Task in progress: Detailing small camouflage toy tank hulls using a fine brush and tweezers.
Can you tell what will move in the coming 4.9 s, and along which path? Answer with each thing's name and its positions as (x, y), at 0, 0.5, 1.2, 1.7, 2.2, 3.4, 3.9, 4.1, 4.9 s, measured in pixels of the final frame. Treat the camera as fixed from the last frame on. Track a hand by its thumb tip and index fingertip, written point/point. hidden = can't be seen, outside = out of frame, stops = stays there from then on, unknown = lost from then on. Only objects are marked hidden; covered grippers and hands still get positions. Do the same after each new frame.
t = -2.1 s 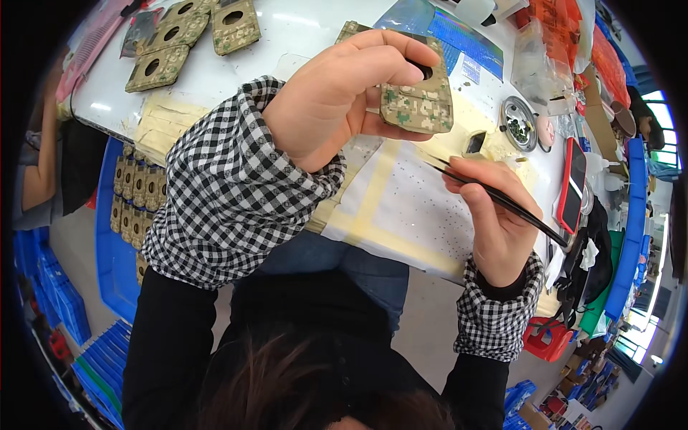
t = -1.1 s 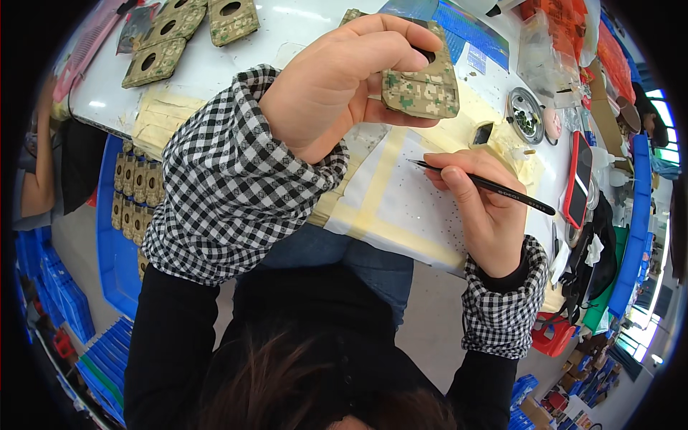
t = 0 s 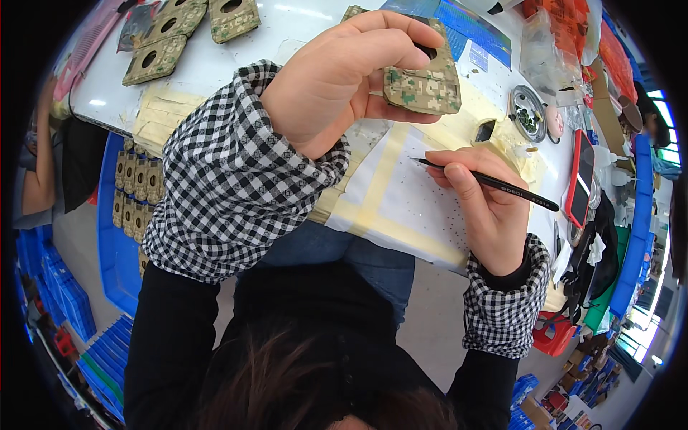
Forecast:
camouflage toy tank hull: (424, 70) (422, 68) (420, 101) (414, 112) (414, 115) (413, 115) (423, 108) (422, 106) (428, 91)
black tweezers: (491, 182) (497, 183) (588, 200) (561, 181) (550, 180) (552, 171) (604, 160) (596, 164) (567, 160)
left hand: (423, 50)/(430, 46) (423, 48)/(438, 50) (408, 4)/(462, 82) outside/(463, 101) (400, 0)/(461, 105) (399, 1)/(462, 103) (391, 3)/(465, 91) (404, 16)/(465, 88) (426, 81)/(448, 66)
right hand: (445, 167)/(438, 158) (455, 167)/(444, 158) (545, 178)/(527, 148) (496, 157)/(466, 130) (488, 164)/(458, 134) (492, 156)/(474, 123) (595, 132)/(552, 91) (590, 126)/(553, 97) (545, 129)/(522, 100)

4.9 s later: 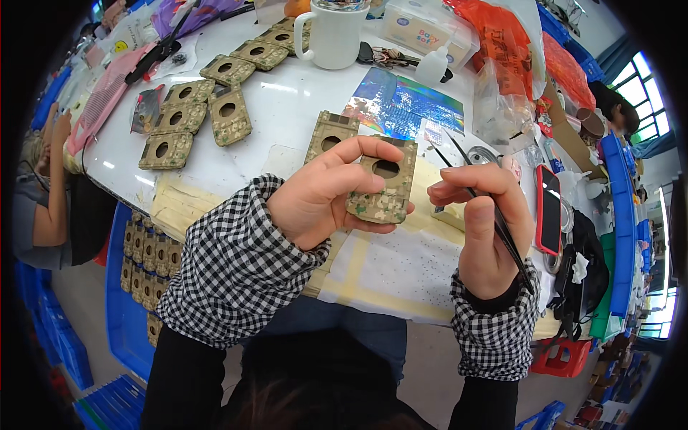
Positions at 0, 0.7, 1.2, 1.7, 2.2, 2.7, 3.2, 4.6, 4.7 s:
camouflage toy tank hull: (383, 182) (374, 173) (374, 172) (371, 171) (375, 175) (376, 174) (376, 173) (333, 151) (333, 151)
black tweezers: (491, 211) (468, 224) (461, 220) (468, 214) (485, 214) (483, 216) (481, 214) (508, 217) (508, 217)
left hand: (378, 176)/(398, 155) (373, 163)/(388, 147) (371, 162)/(385, 146) (375, 167)/(384, 145) (382, 173)/(389, 149) (382, 171)/(389, 148) (381, 169)/(389, 147) (298, 133)/(282, 110) (311, 142)/(291, 115)
right hand: (465, 194)/(449, 174) (419, 219)/(430, 188) (414, 215)/(424, 185) (424, 211)/(438, 171) (425, 208)/(420, 191) (423, 206)/(416, 191) (423, 207)/(419, 188) (486, 202)/(460, 174) (485, 202)/(460, 174)

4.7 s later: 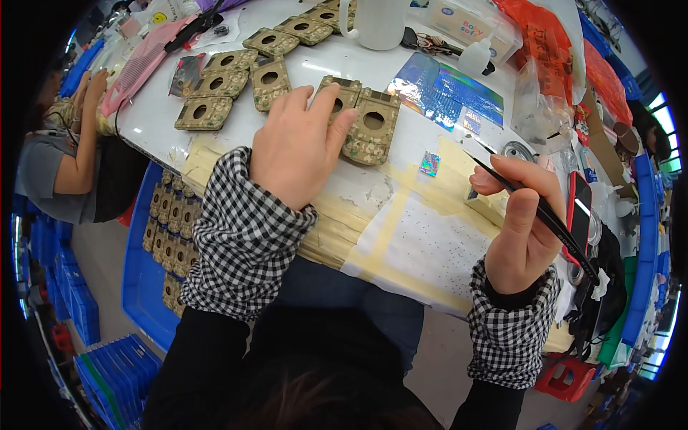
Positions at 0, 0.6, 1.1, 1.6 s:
camouflage toy tank hull: (372, 127) (386, 120) (330, 138) (135, 253)
camouflage toy tank hull: (338, 105) (343, 103) (285, 108) hidden
black tweezers: (540, 209) (540, 212) (559, 194) (574, 184)
left hand: (352, 116)/(334, 89) (393, 161)/(375, 117) (334, 171)/(307, 137) (138, 263)/(131, 270)
right hand: (519, 189)/(497, 160) (525, 194)/(501, 164) (557, 176)/(528, 143) (605, 193)/(566, 141)

